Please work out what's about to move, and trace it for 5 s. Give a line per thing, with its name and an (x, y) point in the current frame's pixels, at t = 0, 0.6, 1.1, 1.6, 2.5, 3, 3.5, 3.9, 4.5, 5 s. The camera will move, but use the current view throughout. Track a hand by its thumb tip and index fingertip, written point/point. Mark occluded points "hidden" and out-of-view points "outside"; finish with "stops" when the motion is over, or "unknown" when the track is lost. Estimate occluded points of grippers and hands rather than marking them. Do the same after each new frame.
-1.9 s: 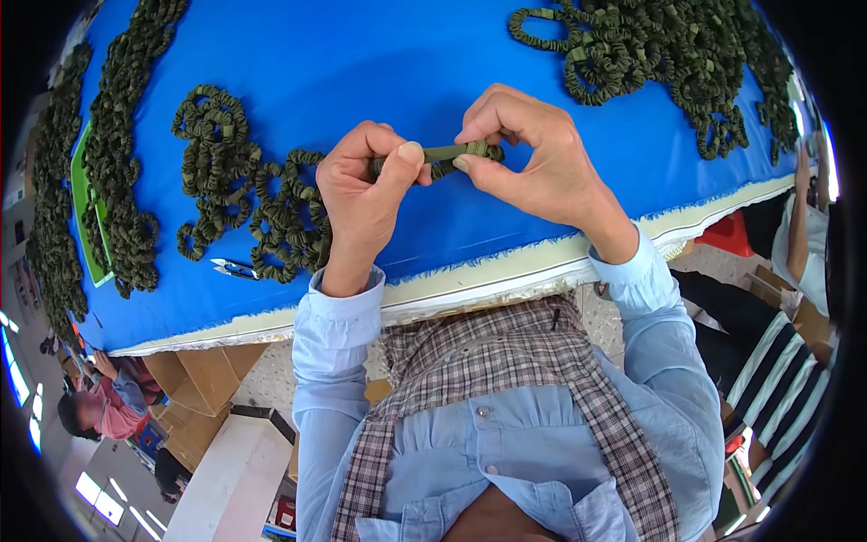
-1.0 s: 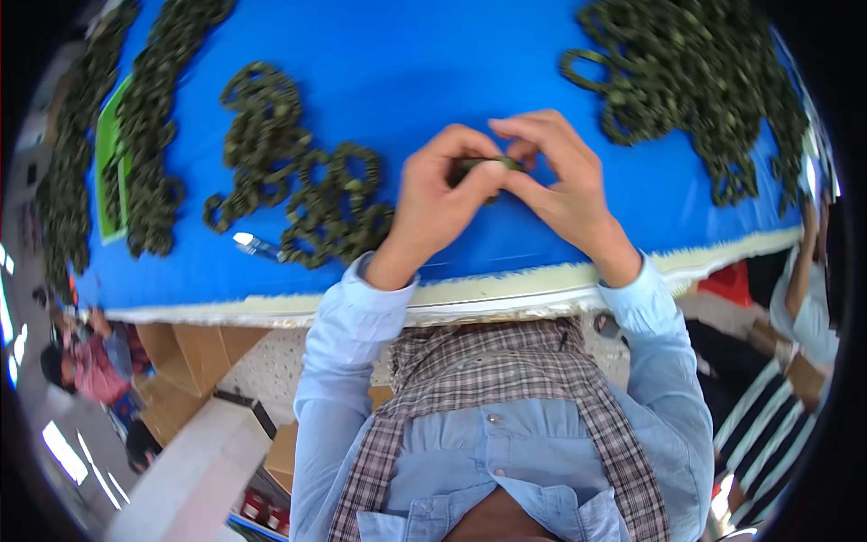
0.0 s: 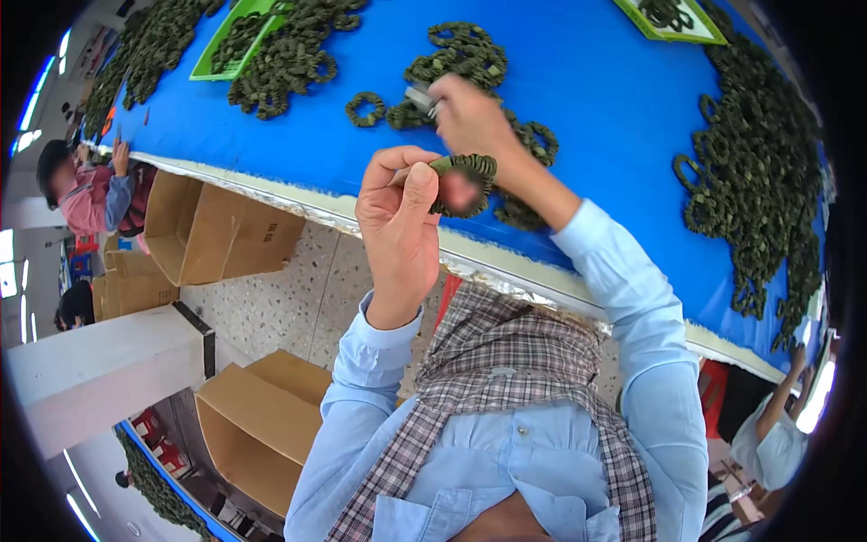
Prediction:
dark green scrunchie: (459, 184) (591, 225) (609, 235) (603, 234) (404, 168) (539, 228) (686, 205) (694, 215) (704, 221) (704, 221)
dark green scrunchie: hidden hidden hidden hidden hidden hidden (551, 197) (546, 184) (580, 192) (616, 211)
black thread snips: (424, 100) (615, 249) (622, 254) (614, 250) (415, 160) (426, 174) stops
left hand: (418, 168)/(431, 158) (581, 240)/(577, 226) (600, 250)/(598, 238) (598, 250)/(595, 238) (379, 181)/(373, 157) (521, 198)/(527, 200) (547, 205)/(542, 182) (539, 195)/(539, 171) (559, 183)/(558, 176) (596, 205)/(593, 201)
right hand: (440, 100)/(438, 95) (612, 263)/(615, 248) (620, 265)/(625, 252) (616, 260)/(621, 247) (434, 166)/(444, 159) (548, 250)/(563, 257) (700, 210)/(692, 216) (705, 179)/(710, 180) (610, 202)/(602, 180) (648, 210)/(638, 189)

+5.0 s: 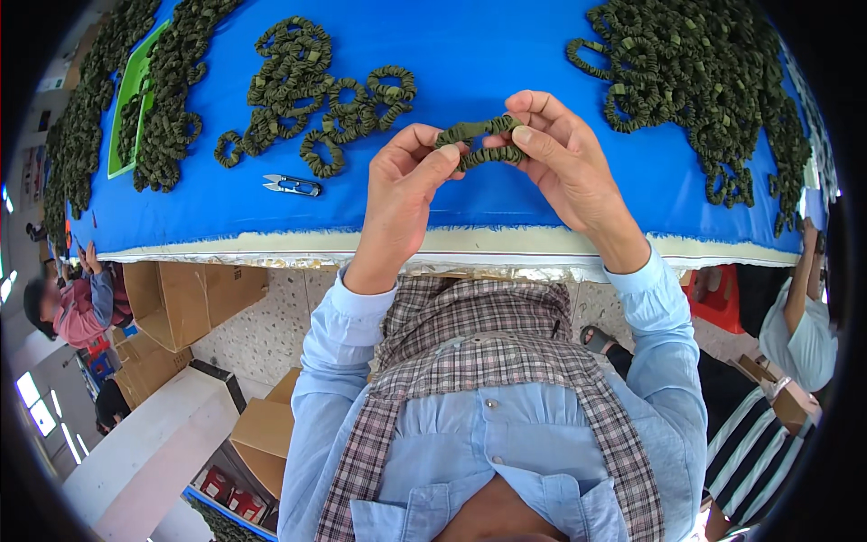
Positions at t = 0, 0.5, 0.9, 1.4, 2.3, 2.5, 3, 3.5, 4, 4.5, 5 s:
dark green scrunchie: (482, 142) (511, 162) (510, 180) (514, 181) (512, 188) (515, 191) (523, 188) (529, 182) (516, 194) (509, 200) (519, 201)
left hand: (452, 147)/(450, 142) (504, 161)/(497, 127) (460, 157)/(467, 146) (529, 184)/(522, 163) (506, 194)/(500, 176) (516, 204)/(518, 177) (533, 190)/(529, 170) (515, 186)/(519, 174) (520, 205)/(521, 165) (515, 202)/(510, 193) (507, 208)/(505, 195)
right hand: (521, 126)/(507, 104) (517, 146)/(516, 116) (563, 157)/(551, 126) (565, 160)/(558, 133) (528, 188)/(525, 180) (550, 174)/(552, 185) (569, 163)/(571, 180) (580, 159)/(585, 174) (552, 173)/(548, 189) (547, 182)/(547, 198) (560, 174)/(563, 192)

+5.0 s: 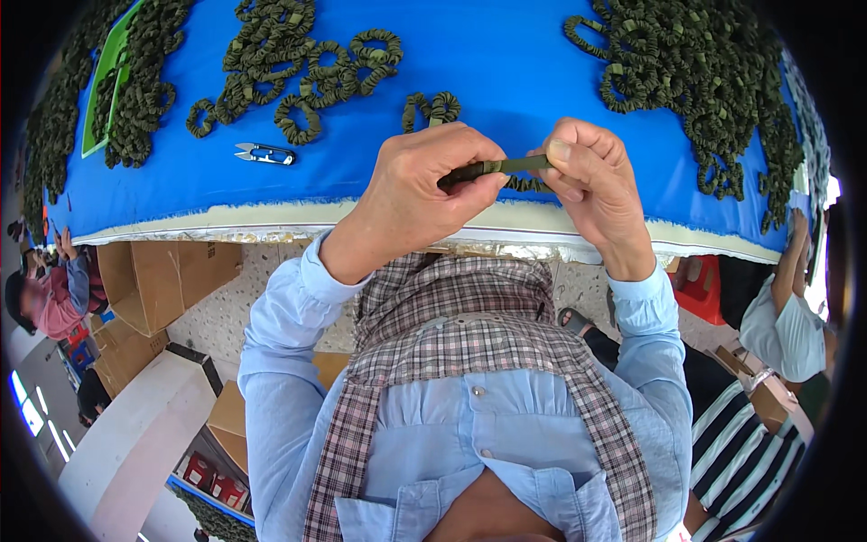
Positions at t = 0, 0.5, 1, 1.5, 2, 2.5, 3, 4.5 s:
dark green scrunchie: (509, 172) (505, 144) (514, 136) (591, 76) hidden hidden hidden hidden
dark green scrunchie: (431, 111) (431, 111) (431, 111) (431, 111) (431, 111) (428, 115) (307, 151) (334, 166)
black thread snips: (266, 154) (266, 154) (266, 154) (266, 154) (266, 154) (266, 154) (266, 154) (394, 160)
left hand: (496, 179)/(494, 165) (469, 122)/(488, 116) (504, 125)/(505, 117) (516, 184)/(509, 127) (402, 158)/(403, 145) (432, 138)/(424, 118) (312, 161)/(299, 158) (355, 170)/(335, 165)
right hand: (555, 146)/(557, 165) (549, 119)/(537, 128) (504, 145)/(520, 117) (615, 71)/(618, 99) (505, 80)/(484, 53) (456, 130)/(449, 107) (347, 84)/(339, 98) (394, 181)/(387, 146)

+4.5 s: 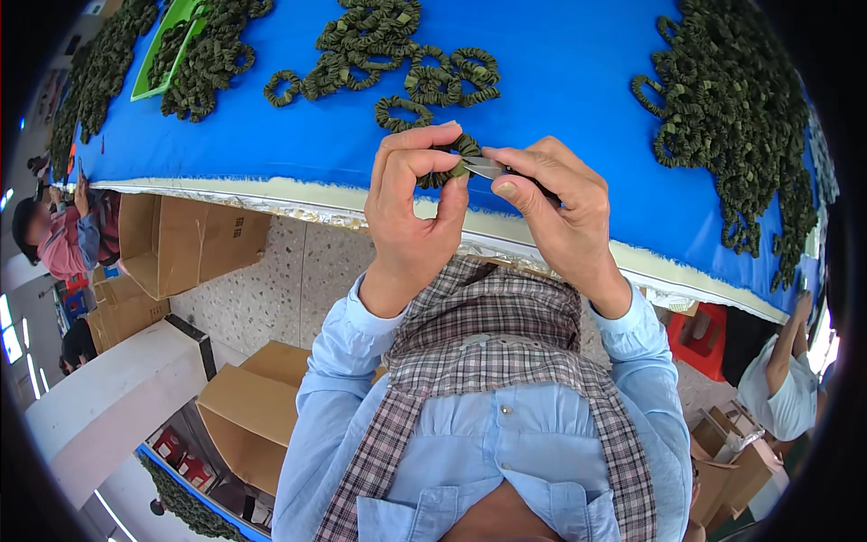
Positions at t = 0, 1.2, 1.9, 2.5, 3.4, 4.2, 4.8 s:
dark green scrunchie: (448, 160) (353, 176) (295, 184) (348, 182) (315, 185) (428, 183) (533, 172)
black thread snips: (496, 169) (319, 137) (358, 106) (414, 176) (405, 155) (359, 130) (359, 130)
left hand: (457, 170)/(449, 160) (397, 169)/(387, 154) (337, 177)/(323, 170) (391, 180)/(375, 168) (350, 178)/(333, 173) (403, 153)/(423, 151) (473, 151)/(488, 139)
right hand: (496, 187)/(496, 155) (407, 141)/(395, 124) (374, 104)/(367, 97) (405, 187)/(408, 153) (386, 173)/(388, 140) (468, 161)/(467, 154) (561, 155)/(545, 149)

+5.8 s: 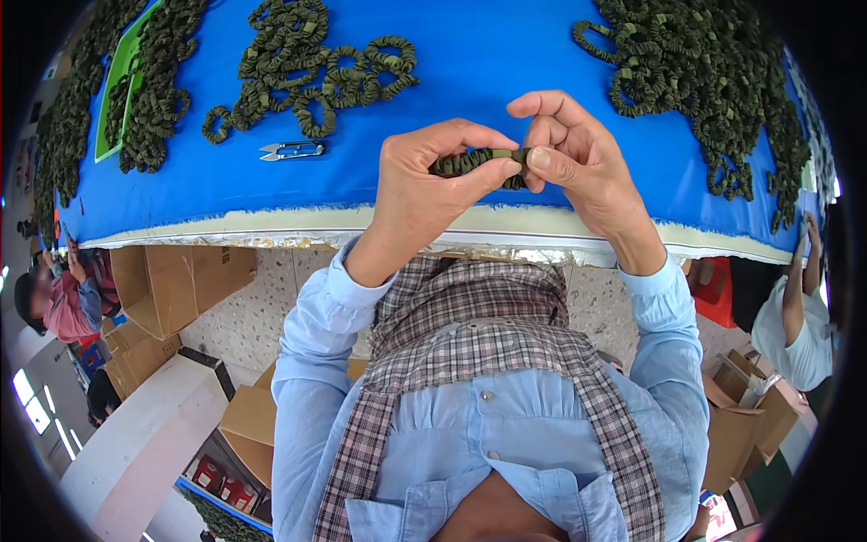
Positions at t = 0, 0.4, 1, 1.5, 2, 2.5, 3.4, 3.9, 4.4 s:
dark green scrunchie: (485, 165) (502, 175) (508, 167) (502, 183) (498, 178) (499, 177) (501, 173) (497, 179) (441, 158)
left hand: (509, 165)/(506, 145) (498, 178)/(492, 154) (498, 168)/(489, 157) (512, 183)/(510, 169) (483, 180)/(491, 160) (524, 186)/(523, 156) (472, 184)/(480, 149) (505, 185)/(500, 158) (431, 156)/(423, 138)
right hand: (535, 150)/(515, 117) (538, 164)/(536, 166) (571, 146)/(583, 158) (529, 171)/(538, 187) (527, 165)/(533, 177) (539, 162)/(540, 178) (548, 161)/(550, 170) (533, 171)/(534, 179) (473, 142)/(470, 151)

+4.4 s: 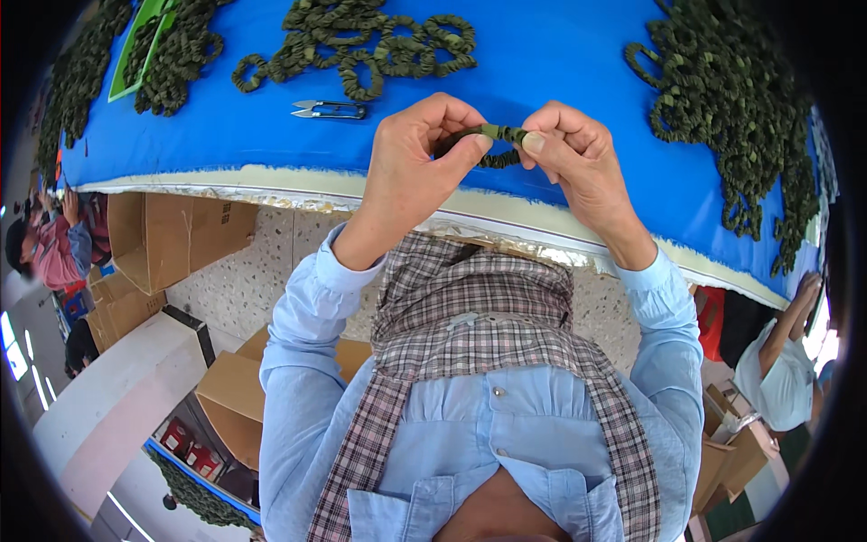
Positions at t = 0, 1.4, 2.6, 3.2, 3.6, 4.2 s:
dark green scrunchie: (493, 144) (366, 154) (324, 158) (411, 161) (474, 178) (488, 187)
black thread snips: (329, 110) (441, 141) (400, 111) (340, 104) stops
left hand: (482, 140)/(477, 121) (392, 141)/(371, 136) (334, 145)/(322, 141) (408, 155)/(403, 146) (487, 188)/(481, 148) (500, 188)/(496, 171)
right hand: (530, 134)/(523, 142) (426, 155)/(428, 130) (395, 120)/(397, 103) (431, 139)/(430, 141) (514, 145)/(512, 136) (527, 170)/(519, 151)

